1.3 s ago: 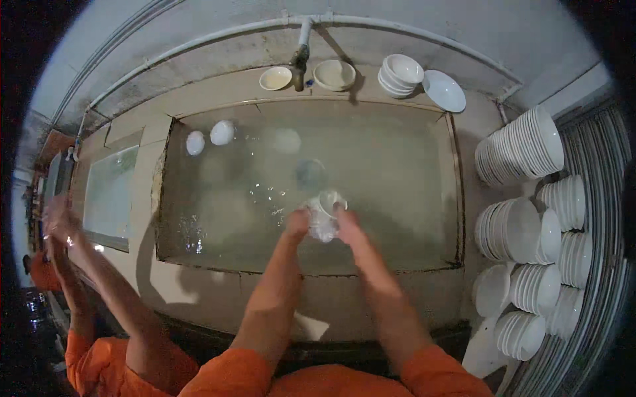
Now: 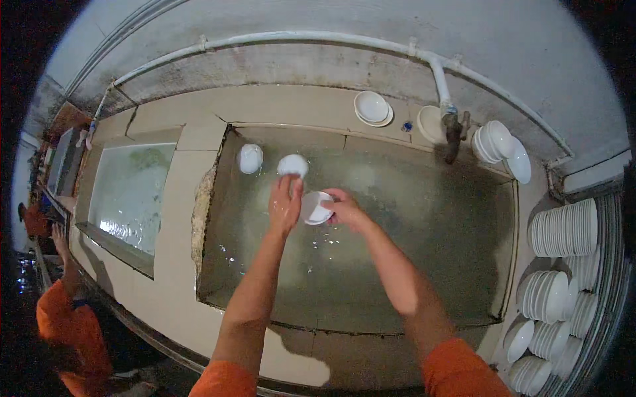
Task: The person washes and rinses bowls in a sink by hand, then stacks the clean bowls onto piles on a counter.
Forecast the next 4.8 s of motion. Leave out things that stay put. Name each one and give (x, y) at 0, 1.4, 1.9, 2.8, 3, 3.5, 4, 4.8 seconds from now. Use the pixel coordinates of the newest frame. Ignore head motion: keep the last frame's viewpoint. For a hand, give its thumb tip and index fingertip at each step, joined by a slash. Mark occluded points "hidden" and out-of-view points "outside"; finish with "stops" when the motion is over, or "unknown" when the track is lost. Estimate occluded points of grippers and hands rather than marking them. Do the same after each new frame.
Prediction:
small white bowl: (292, 167) (338, 219) (339, 228) (362, 243) (377, 254) (406, 206) (429, 115) hidden
small white bowl: (250, 158) (250, 158) (250, 158) (250, 158) (250, 158) (268, 155) (278, 182) (440, 118)
shallow white bowl: (317, 207) (349, 231) (355, 238) (403, 247) (380, 250) (408, 208) (428, 118) hidden
left hand: (304, 188)/(297, 173) (320, 214)/(318, 209) (325, 220)/(321, 219) (362, 246)/(361, 239) (376, 248)/(375, 243) (264, 172)/(264, 152) (269, 188)/(265, 182) (274, 202)/(269, 197)
right hand: (322, 203)/(321, 196) (354, 218)/(342, 213) (357, 235)/(361, 227) (398, 251)/(404, 230) (379, 261)/(393, 237) (405, 209)/(414, 188) (376, 167)/(393, 154) (430, 146)/(445, 134)

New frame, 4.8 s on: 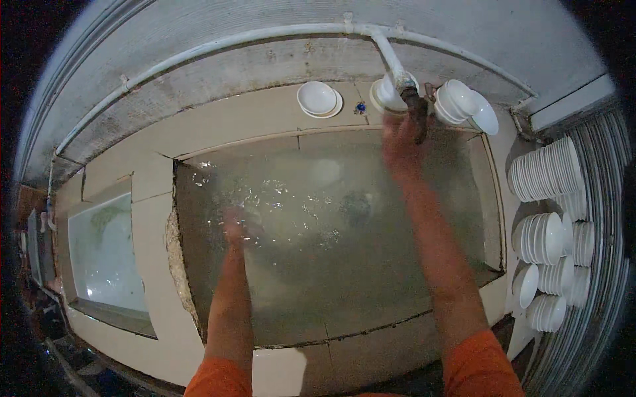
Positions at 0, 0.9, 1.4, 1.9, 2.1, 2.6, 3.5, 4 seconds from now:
white bowl with yellowish inside: hidden (368, 136) (327, 97) stops
small white saucer: (325, 171) hidden hidden hidden hidden (366, 283) (336, 92) (336, 92)
left hand: (245, 220)/(238, 216) (312, 95)/(298, 91) (301, 172)/(296, 177) (314, 282)/(313, 273) (324, 304)/(324, 294) (263, 303)/(261, 297) (267, 304)/(264, 297) (266, 302)/(278, 280)
right hand: (390, 124)/(402, 107) (380, 136)/(383, 127) (337, 156)/(339, 149) (325, 195)/(329, 184) (344, 222)/(348, 208) (365, 273)/(367, 269) (344, 114)/(356, 107) (417, 305)/(402, 273)

